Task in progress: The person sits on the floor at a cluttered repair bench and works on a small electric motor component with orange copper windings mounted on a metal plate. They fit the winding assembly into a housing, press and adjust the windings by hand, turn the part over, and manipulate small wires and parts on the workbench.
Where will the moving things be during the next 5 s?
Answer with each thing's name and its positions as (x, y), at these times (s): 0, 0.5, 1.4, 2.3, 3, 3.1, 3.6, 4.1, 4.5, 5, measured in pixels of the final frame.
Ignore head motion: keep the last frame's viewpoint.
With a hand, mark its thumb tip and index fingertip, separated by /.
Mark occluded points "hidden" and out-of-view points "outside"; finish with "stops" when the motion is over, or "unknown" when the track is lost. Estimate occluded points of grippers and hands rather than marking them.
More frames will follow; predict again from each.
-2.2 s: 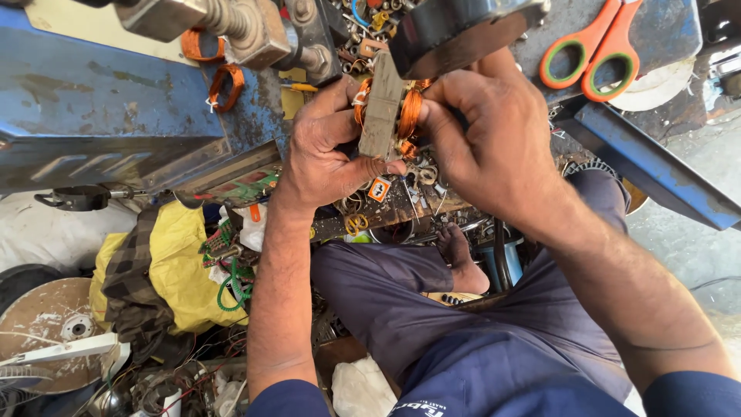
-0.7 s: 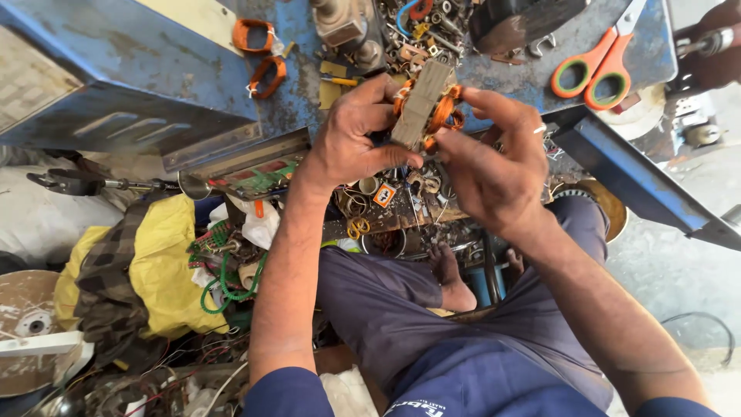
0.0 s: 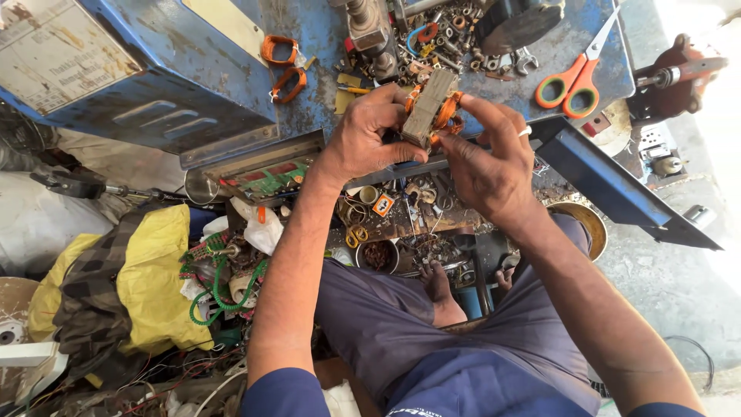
motor stator with orange copper windings: (430, 109) (425, 105) (429, 109) (440, 258) (452, 276) (450, 275) (429, 285) (450, 274) (435, 279) (420, 288)
left hand: (428, 163)/(426, 130) (432, 157)/(415, 115) (432, 161)/(437, 49) (441, 302)/(440, 350) (303, 339)/(294, 315) (338, 319)/(331, 310) (385, 300)/(379, 290) (365, 307)/(350, 261) (389, 308)/(330, 249) (390, 287)/(349, 234)
right hand: (448, 141)/(444, 133) (448, 145)/(450, 128) (445, 145)/(445, 130) (442, 268)/(444, 197) (438, 273)/(426, 228) (431, 273)/(421, 228) (454, 274)/(428, 233) (433, 274)/(423, 231) (420, 276)/(407, 233) (415, 286)/(403, 235)

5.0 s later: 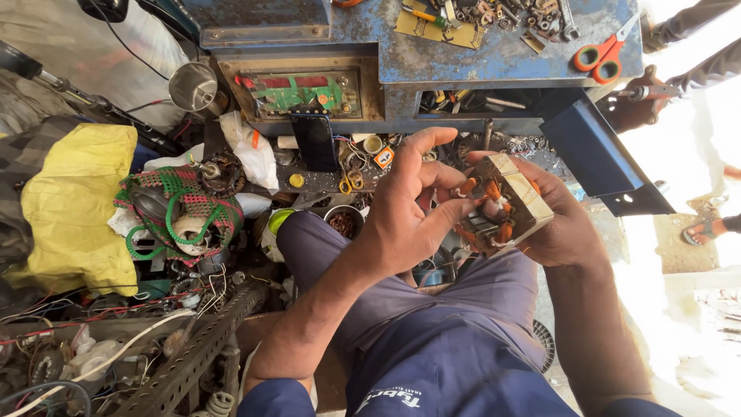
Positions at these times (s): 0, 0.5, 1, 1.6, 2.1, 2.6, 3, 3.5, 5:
motor stator with orange copper windings: (504, 206) (499, 205) (496, 197) (496, 197) (523, 164) (525, 188) (498, 207) stops
small yellow and green knife tool: (425, 16) (425, 16) (425, 16) (425, 16) (425, 16) (428, 98) (431, 200) hidden hidden
left hand: (470, 202)/(447, 131) (468, 208)/(459, 135) (453, 203)/(465, 185) (450, 208)/(444, 202) (424, 110)/(435, 82) (432, 0)/(424, 4) (426, 200)/(431, 182) (447, 231)/(462, 207) (455, 223)/(450, 216)
right hand: (493, 206)/(475, 159) (498, 196)/(477, 169) (497, 179)/(479, 158) (488, 192)/(477, 163) (527, 157)/(506, 148) (516, 185)/(511, 151) (486, 205)/(483, 161) (493, 207)/(486, 159) (488, 200)/(482, 165)

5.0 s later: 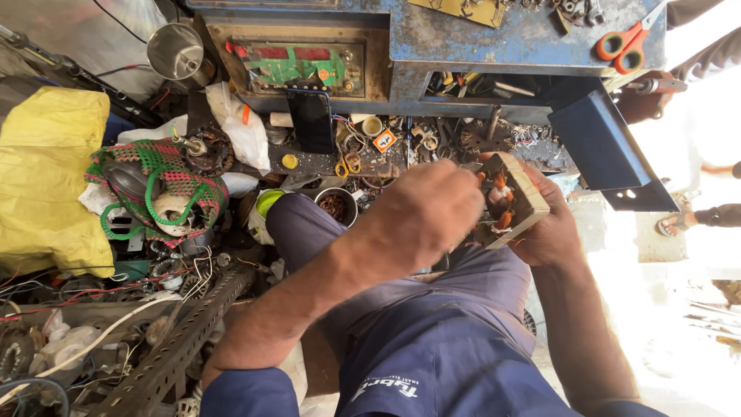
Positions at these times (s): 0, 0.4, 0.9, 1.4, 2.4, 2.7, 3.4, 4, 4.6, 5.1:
small yellow and green knife tool: hidden hidden hidden hidden hidden hidden hidden (451, 139) (469, 157) (476, 154)
left hand: (465, 220)/(460, 211) (465, 215)/(480, 193) (471, 207)/(468, 198) (469, 200)/(465, 193) (475, 203)/(471, 195) (463, 205)/(453, 199) (473, 206)/(467, 202) (464, 186)/(467, 164) (468, 190)/(461, 178) (471, 189)/(465, 176)

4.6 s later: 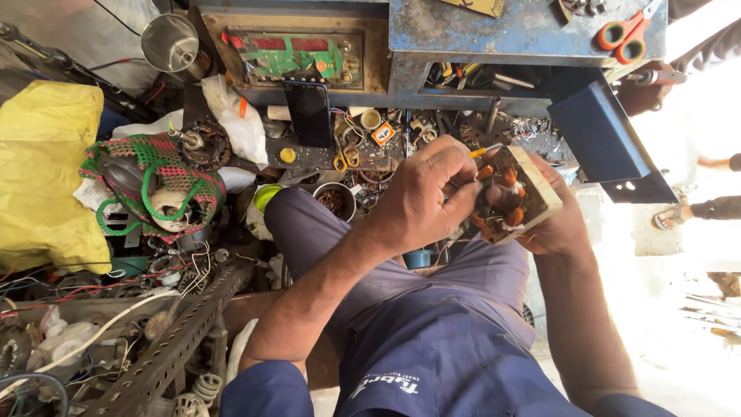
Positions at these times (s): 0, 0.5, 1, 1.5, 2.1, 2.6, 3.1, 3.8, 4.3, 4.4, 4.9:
motor stator with orange copper windings: (514, 195) (511, 194) (543, 201) (625, 271) (596, 260) (570, 253) (552, 226) (533, 229) (518, 229) (523, 224) (533, 226)
small yellow and green knife tool: (476, 153) (482, 149) (522, 155) (642, 225) (583, 201) (551, 205) (511, 209) (495, 203) (482, 199) (428, 170) (479, 227)
left hand: (474, 186)/(467, 174) (476, 185)/(471, 172) (519, 189)/(514, 179) (617, 249)/(621, 242) (586, 246)/(585, 237) (574, 234)/(570, 225) (515, 228)/(530, 222) (489, 226)/(507, 216) (475, 220)/(483, 217) (440, 195)/(447, 175) (461, 233)/(486, 213)
right hand: (502, 189)/(493, 158) (503, 186)/(494, 156) (542, 195)/(536, 165) (630, 262)/(619, 237) (602, 252)/(593, 220) (581, 245)/(572, 213) (550, 216)/(532, 186) (521, 219)/(507, 188) (516, 217)/(504, 189) (517, 217)/(509, 188) (521, 216)/(515, 184)

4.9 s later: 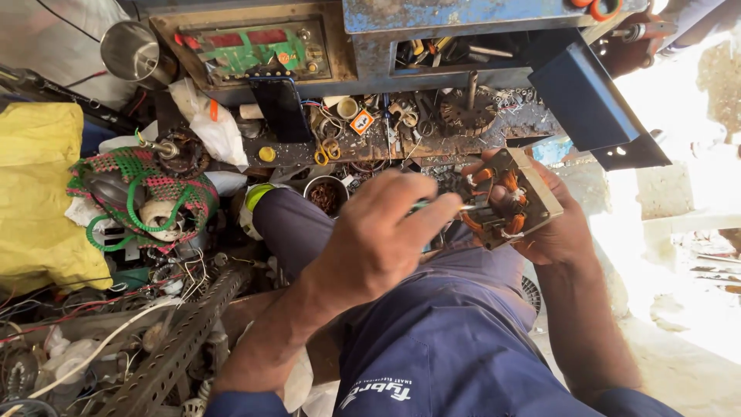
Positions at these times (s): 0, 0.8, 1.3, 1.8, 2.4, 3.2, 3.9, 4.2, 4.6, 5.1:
motor stator with orange copper windings: (512, 198) (501, 194) (498, 201) (503, 196) (511, 195) (502, 200) (499, 197) (497, 196) (499, 191) (497, 189)
small yellow and green knife tool: (446, 207) hidden hidden hidden hidden hidden hidden hidden (384, 164) (447, 172)
left hand: (429, 216)/(450, 192) (472, 210)/(460, 206) (458, 219)/(461, 198) (463, 218)/(455, 213) (471, 213)/(465, 202) (459, 232)/(447, 228) (463, 216)/(460, 209) (456, 216)/(449, 212) (391, 166)/(389, 161) (469, 180)/(463, 164)

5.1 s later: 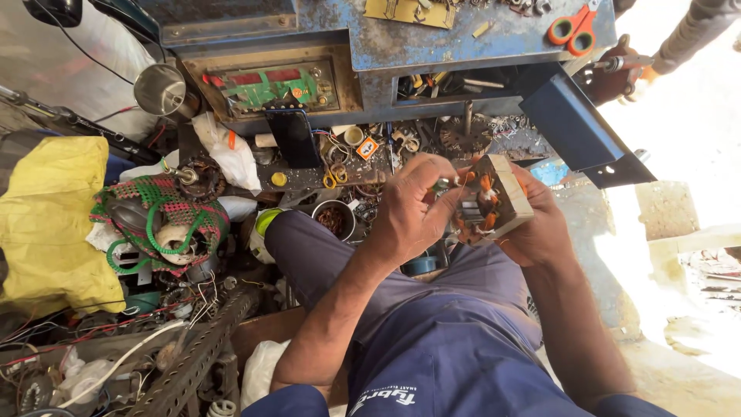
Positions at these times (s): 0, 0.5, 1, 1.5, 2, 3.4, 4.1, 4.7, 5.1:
motor stator with orange copper windings: (491, 200) (486, 205) (488, 206) (486, 211) (486, 213) (481, 231) (469, 224) (472, 222) (491, 172)
small yellow and green knife tool: (443, 185) (433, 194) (431, 199) (426, 202) (426, 207) (385, 248) (400, 229) (406, 226) (414, 227)
left hand: (464, 192)/(458, 177) (456, 198)/(450, 185) (458, 204)/(451, 192) (454, 207)/(447, 196) (457, 215)/(447, 203) (429, 231)/(420, 206) (436, 218)/(428, 211) (436, 217)/(427, 210) (458, 202)/(431, 177)
right hand: (491, 193)/(479, 163) (481, 198)/(469, 170) (483, 201)/(468, 172) (478, 205)/(463, 175) (481, 206)/(463, 176) (484, 247)/(456, 194) (463, 218)/(447, 192) (457, 213)/(444, 191) (485, 168)/(472, 142)

